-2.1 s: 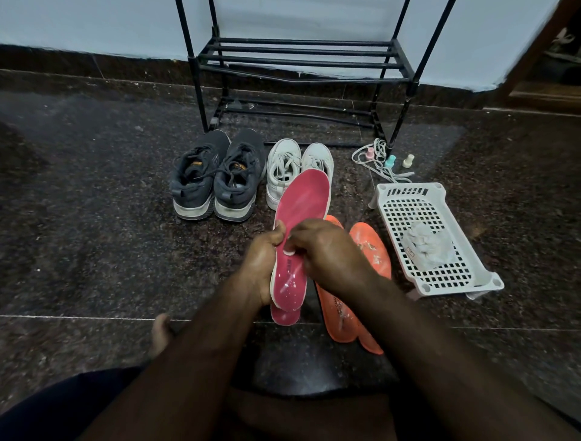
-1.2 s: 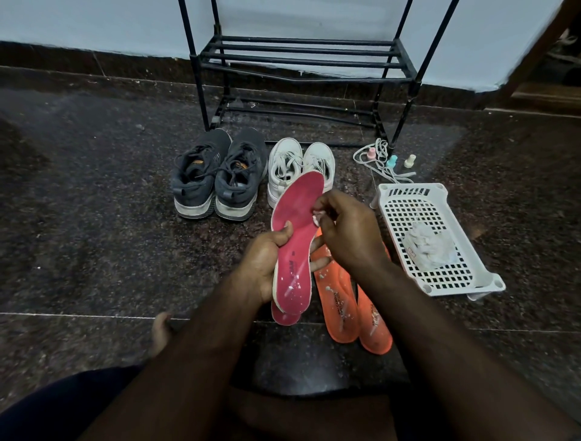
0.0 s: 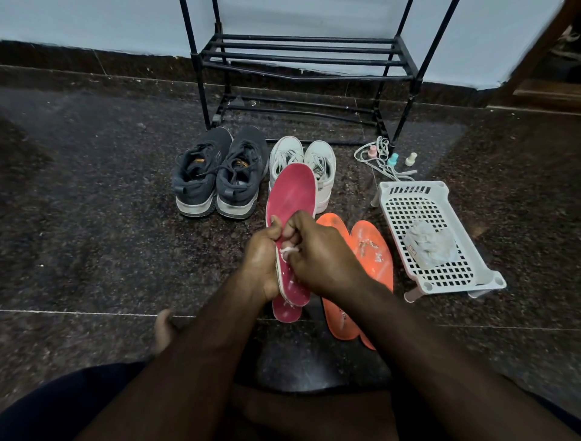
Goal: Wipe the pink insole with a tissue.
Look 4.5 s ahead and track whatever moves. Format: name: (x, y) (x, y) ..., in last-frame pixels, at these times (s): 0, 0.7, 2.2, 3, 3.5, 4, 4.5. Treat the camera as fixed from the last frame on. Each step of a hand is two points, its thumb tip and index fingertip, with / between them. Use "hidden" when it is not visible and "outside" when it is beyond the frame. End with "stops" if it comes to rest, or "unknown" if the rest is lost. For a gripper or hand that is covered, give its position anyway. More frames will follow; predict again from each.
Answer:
pink insole with white edge: (291, 232) (294, 231) (319, 252) (317, 250) (315, 247) stops
small white tissue wad: (289, 251) (306, 218) (443, 254) (442, 266) (442, 274) stops
crumpled white tissue piece: hidden hidden hidden (448, 231) (430, 229) (324, 217) (330, 212)
left hand: (282, 217)/(310, 229) (283, 214)/(310, 219) (314, 231)/(337, 237) (312, 229)/(335, 235) (310, 226)/(330, 231) (311, 223)/(333, 227) (307, 219)/(330, 227)
right hand: (290, 250)/(286, 235) (309, 215)/(318, 207) (448, 264)/(443, 255) (446, 226)/(449, 229) (431, 234)/(439, 228) (335, 221)/(326, 211) (346, 217)/(333, 213)

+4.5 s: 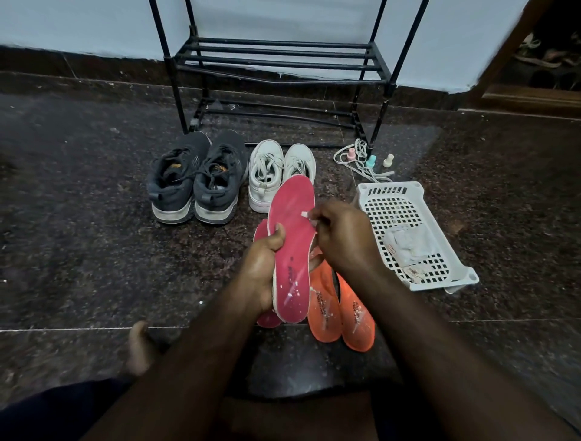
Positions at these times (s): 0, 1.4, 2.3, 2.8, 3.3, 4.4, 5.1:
pink insole with white edge: (292, 248) (286, 241) (281, 238) (285, 243) (292, 255) (291, 254) (295, 259)
crumpled white tissue piece: (307, 216) (307, 222) (277, 262) (304, 213) (285, 226) (297, 226) (302, 218)
left hand: (284, 223)/(308, 230) (278, 222)/(301, 226) (271, 223)/(301, 238) (277, 224)/(302, 227) (297, 239)/(310, 233) (296, 237)/(309, 225) (300, 239)/(315, 234)
right hand: (323, 220)/(310, 216) (309, 220)/(300, 214) (282, 259)/(274, 248) (305, 213)/(308, 210) (304, 227)/(290, 222) (306, 227)/(292, 218) (316, 222)/(305, 209)

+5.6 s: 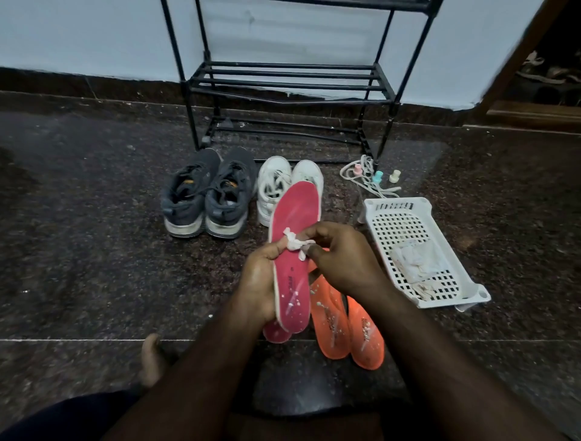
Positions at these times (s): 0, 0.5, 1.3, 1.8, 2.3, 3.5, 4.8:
pink insole with white edge: (293, 256) (296, 234) (288, 237) (287, 233) (289, 222) (281, 226) (279, 231)
crumpled white tissue piece: (297, 243) (300, 220) (321, 218) (286, 241) (285, 260) (286, 269) (287, 268)
left hand: (294, 238)/(314, 239) (296, 232)/(318, 229) (280, 228)/(312, 235) (276, 234)/(308, 237) (270, 232)/(303, 233) (267, 235)/(301, 238) (265, 236)/(299, 240)
right hand: (307, 243)/(297, 239) (309, 223)/(301, 212) (326, 221)/(316, 210) (295, 256)/(287, 251) (293, 265)/(286, 263) (292, 268)/(278, 263) (293, 270)/(281, 261)

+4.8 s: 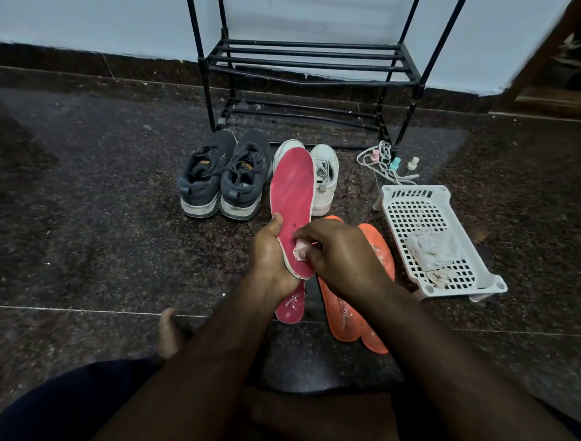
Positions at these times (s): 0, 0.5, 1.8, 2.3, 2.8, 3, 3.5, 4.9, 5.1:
crumpled white tissue piece: (301, 249) (305, 241) (306, 242) (302, 248) (299, 269) (324, 230) (304, 249) (329, 231) (314, 239)
right hand: (307, 251)/(296, 242) (311, 242)/(301, 237) (313, 245)/(306, 242) (311, 248)/(300, 246) (307, 266)/(292, 266) (328, 227)/(315, 213) (310, 256)/(304, 254) (331, 226)/(333, 214) (316, 239)/(312, 234)

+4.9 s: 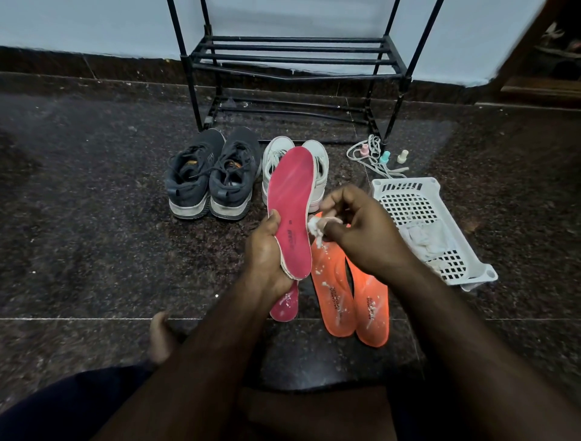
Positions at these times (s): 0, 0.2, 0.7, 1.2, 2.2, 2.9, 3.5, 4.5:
pink insole with white edge: (291, 213) (292, 214) (287, 214) (280, 212) (276, 210) (294, 233) (306, 250) (308, 255)
crumpled white tissue piece: (319, 227) (304, 236) (290, 263) (289, 269) (296, 249) (294, 258) (296, 241) (323, 220)
left hand: (277, 215)/(302, 213) (277, 214)/(302, 212) (270, 217)/(302, 221) (266, 214)/(296, 219) (262, 211)/(294, 214) (277, 212)/(300, 213) (293, 228)/(317, 230) (308, 223)/(329, 226)
right hand: (320, 222)/(322, 210) (306, 236)/(302, 231) (293, 260)/(283, 261) (301, 265)/(283, 264) (308, 248)/(291, 243) (299, 253)/(290, 251) (304, 237)/(297, 233) (324, 220)/(317, 207)

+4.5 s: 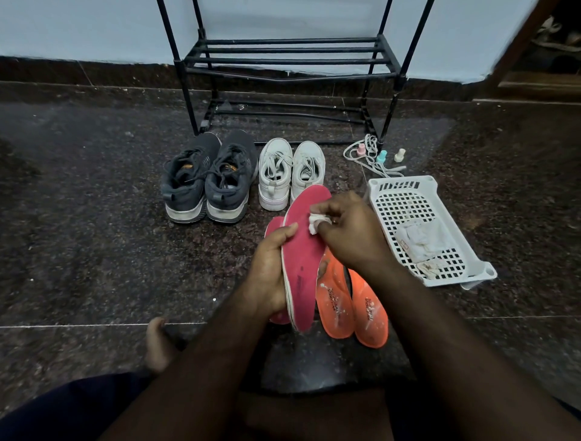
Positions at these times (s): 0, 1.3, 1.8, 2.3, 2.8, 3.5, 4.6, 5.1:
crumpled white tissue piece: (318, 222) (310, 223) (303, 226) (332, 208) (300, 224) (312, 214) (314, 222) (304, 244)
left hand: (303, 225)/(324, 228) (293, 224)/(325, 237) (292, 222)/(322, 232) (286, 217)/(329, 236) (294, 216)/(320, 222) (292, 217)/(318, 229) (283, 216)/(315, 225) (276, 217)/(311, 228)
right hand: (319, 221)/(311, 208) (314, 221)/(314, 215) (314, 223)/(308, 217) (330, 206)/(330, 195) (305, 226)/(303, 219) (325, 216)/(319, 213) (321, 223)/(311, 217) (311, 241)/(300, 238)

